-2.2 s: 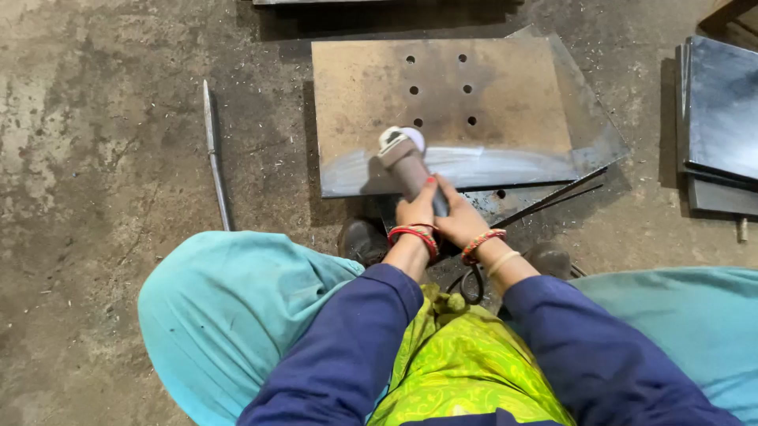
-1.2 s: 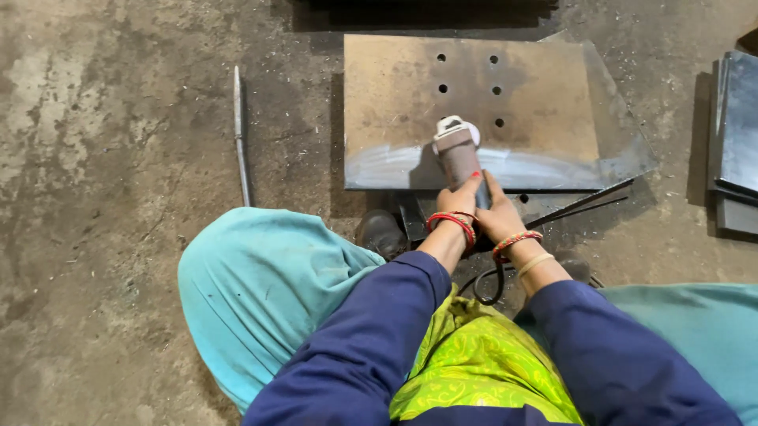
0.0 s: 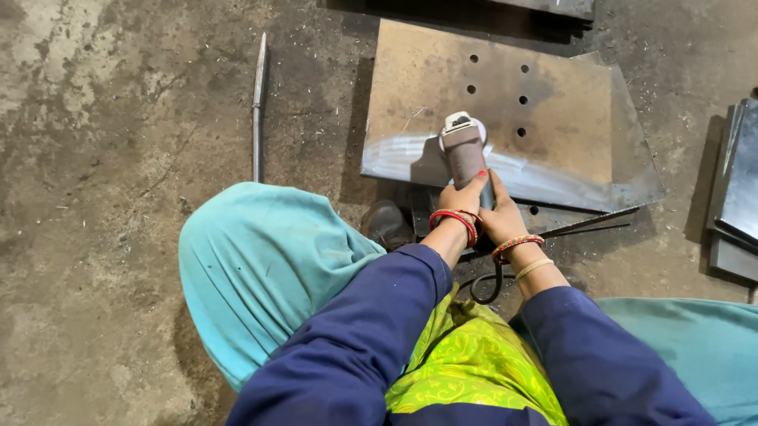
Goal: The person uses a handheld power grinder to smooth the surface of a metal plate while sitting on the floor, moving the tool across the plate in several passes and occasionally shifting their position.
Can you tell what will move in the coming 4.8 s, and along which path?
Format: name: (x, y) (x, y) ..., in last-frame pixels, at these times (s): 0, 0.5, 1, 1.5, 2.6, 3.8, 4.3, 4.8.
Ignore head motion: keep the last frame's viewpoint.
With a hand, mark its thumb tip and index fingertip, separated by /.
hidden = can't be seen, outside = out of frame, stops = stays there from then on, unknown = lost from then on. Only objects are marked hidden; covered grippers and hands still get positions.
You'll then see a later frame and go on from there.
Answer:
corded angle grinder: (465, 157) (471, 159) (443, 159) (473, 159) (417, 168) (534, 189) (509, 179) (494, 166)
left hand: (483, 174)/(470, 188) (489, 175)/(477, 189) (463, 171)/(447, 190) (491, 175)/(480, 188) (444, 178)/(428, 199) (549, 209)/(521, 219) (522, 197)/(496, 209) (500, 182)/(476, 195)
right hand: (471, 205)/(493, 169) (478, 207)/(497, 171) (459, 209)/(471, 170) (480, 206)/(500, 169) (446, 215)/(446, 172) (528, 238)/(554, 209) (500, 225)/(533, 194) (488, 213)/(517, 181)

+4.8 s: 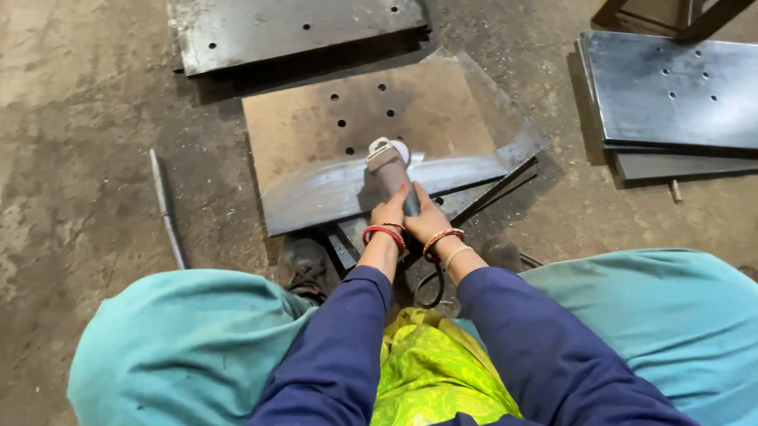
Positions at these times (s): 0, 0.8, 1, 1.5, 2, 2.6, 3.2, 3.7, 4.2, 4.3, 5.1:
corded angle grinder: (393, 175) (517, 186) (498, 179) (447, 171) (444, 166) (448, 162) (412, 165) (430, 167) (461, 172) (444, 174) (468, 182)
left hand: (404, 187)/(395, 204) (530, 202)/(506, 214) (511, 194)/(488, 210) (465, 182)/(447, 203) (462, 175)/(446, 196) (463, 172)/(451, 190) (429, 172)/(422, 195) (448, 176)/(434, 198) (478, 183)/(465, 204) (462, 182)/(447, 205) (491, 192)/(470, 211)
right hand: (401, 218)/(418, 180) (507, 224)/(535, 203) (493, 220)/(518, 195) (460, 212)/(473, 181) (458, 206)/(470, 172) (459, 202)/(475, 169) (429, 204)/(441, 168) (445, 206)/(456, 172) (476, 211)/(488, 179) (462, 212)/(470, 176) (486, 225)/(493, 192)

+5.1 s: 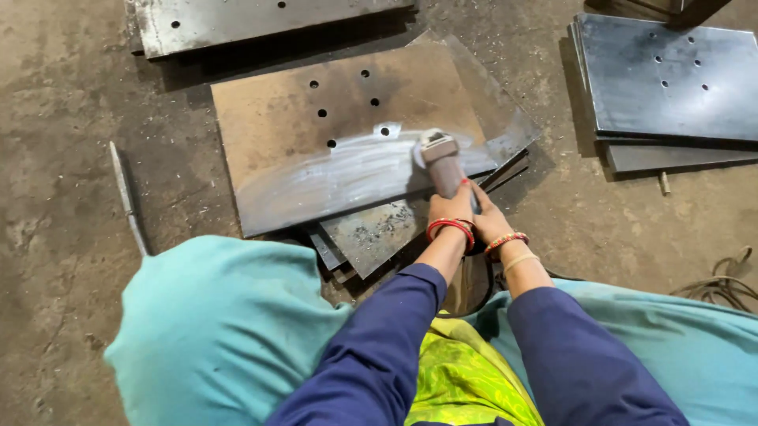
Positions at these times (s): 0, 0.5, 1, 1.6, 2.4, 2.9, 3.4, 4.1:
corded angle grinder: (444, 170) (476, 174) (390, 181) (462, 169) (398, 166) (491, 175) (497, 157) (485, 103)
left hand: (466, 181)/(446, 200) (491, 188)/(469, 203) (415, 186)/(398, 207) (482, 182)/(459, 196) (423, 173)/(405, 192) (506, 191)/(483, 198) (512, 173)/(489, 181) (501, 111)/(483, 125)
right hand: (461, 213)/(468, 181) (474, 214)/(496, 189) (414, 218)/(416, 184) (476, 213)/(483, 180) (423, 206)/(425, 176) (492, 214)/(505, 191) (500, 197)/(514, 179) (492, 138)/(502, 125)

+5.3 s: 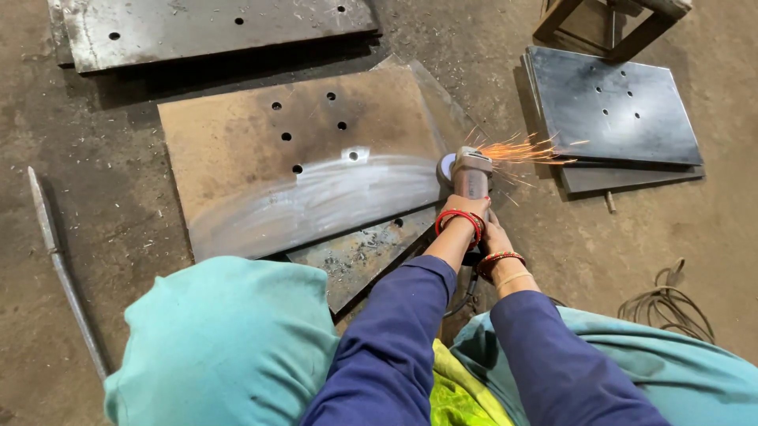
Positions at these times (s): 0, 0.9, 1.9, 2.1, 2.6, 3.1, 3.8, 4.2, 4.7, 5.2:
corded angle grinder: (470, 185) (432, 108) (444, 135) (450, 144) (435, 121) (416, 84) (449, 143) (451, 138) (428, 98) (424, 104)
left hand: (490, 200)/(468, 207) (451, 117)/(434, 130) (463, 144)/(446, 156) (466, 154)/(448, 164) (454, 129)/(437, 141) (434, 92)/(420, 106) (467, 154)/(447, 165) (468, 149)/(449, 159) (445, 107)/(428, 121) (443, 112)/(426, 127)
right hand: (478, 218)/(480, 205) (443, 142)/(448, 131) (452, 164)/(459, 156) (455, 176)/(463, 164) (444, 154)/(450, 144) (425, 112)/(432, 104) (453, 171)/(458, 160) (455, 169)/(461, 159) (435, 130)/(440, 118) (433, 132)/(438, 121)

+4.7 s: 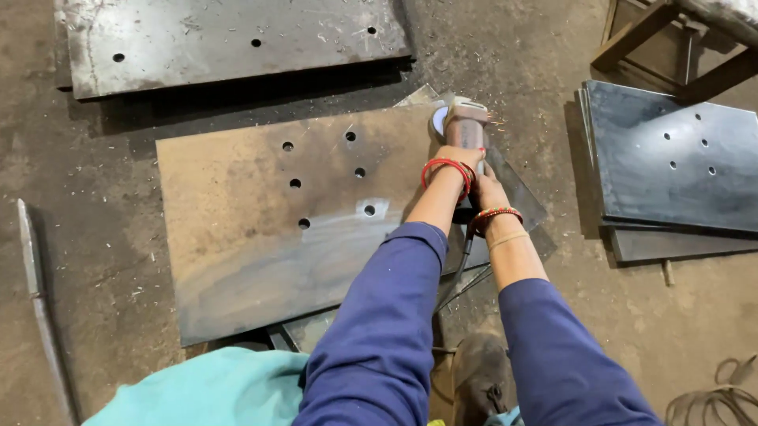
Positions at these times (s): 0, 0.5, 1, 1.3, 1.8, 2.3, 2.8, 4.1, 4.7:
corded angle grinder: (464, 136) (460, 145) (498, 220) (511, 242) (503, 209) (482, 146) (488, 176) (497, 175) (487, 145)
left hand: (484, 151)/(462, 161) (481, 157)/(459, 169) (520, 242)/(494, 247) (535, 265)/(508, 268) (526, 227)/(504, 233) (504, 158)/(483, 171) (509, 189)/(487, 202) (520, 190)/(497, 197) (508, 157)/(486, 171)
right hand: (470, 173)/(476, 155) (468, 180)/(474, 163) (506, 257)/(510, 237) (518, 282)/(524, 261) (513, 248)/(518, 227) (491, 181)/(494, 164) (495, 213)/(500, 191) (508, 214)/(511, 196) (495, 180)/(498, 162)

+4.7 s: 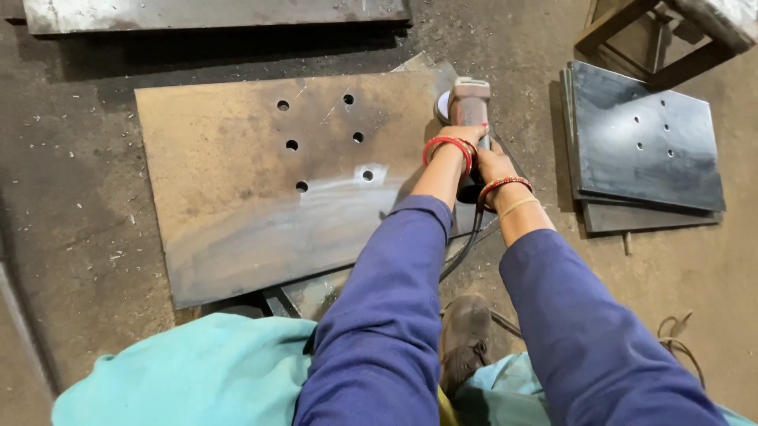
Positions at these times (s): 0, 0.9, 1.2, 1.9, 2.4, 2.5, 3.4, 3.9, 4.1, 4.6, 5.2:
corded angle grinder: (468, 116) (508, 212) (495, 175) (484, 140) (510, 216) (513, 221) (470, 115) (450, 77) (440, 75) (381, 73) (285, 81)
left hand: (487, 128)/(464, 143) (529, 229)/(504, 236) (516, 189)/(492, 200) (505, 148)/(484, 161) (533, 231)/(508, 241) (537, 238)/(512, 247) (492, 124)/(468, 140) (468, 87)/(447, 107) (457, 86)/(439, 107) (397, 85)/(388, 106) (299, 94)/(302, 112)
right hand: (475, 150)/(477, 133) (513, 247)/(517, 227) (501, 210)/(505, 193) (488, 173)/(493, 153) (517, 254)/(520, 232) (520, 259)/(525, 238) (477, 149)/(482, 131) (456, 114)/(464, 89) (446, 113)/(455, 87) (389, 116)/(406, 87) (292, 130)/(312, 88)

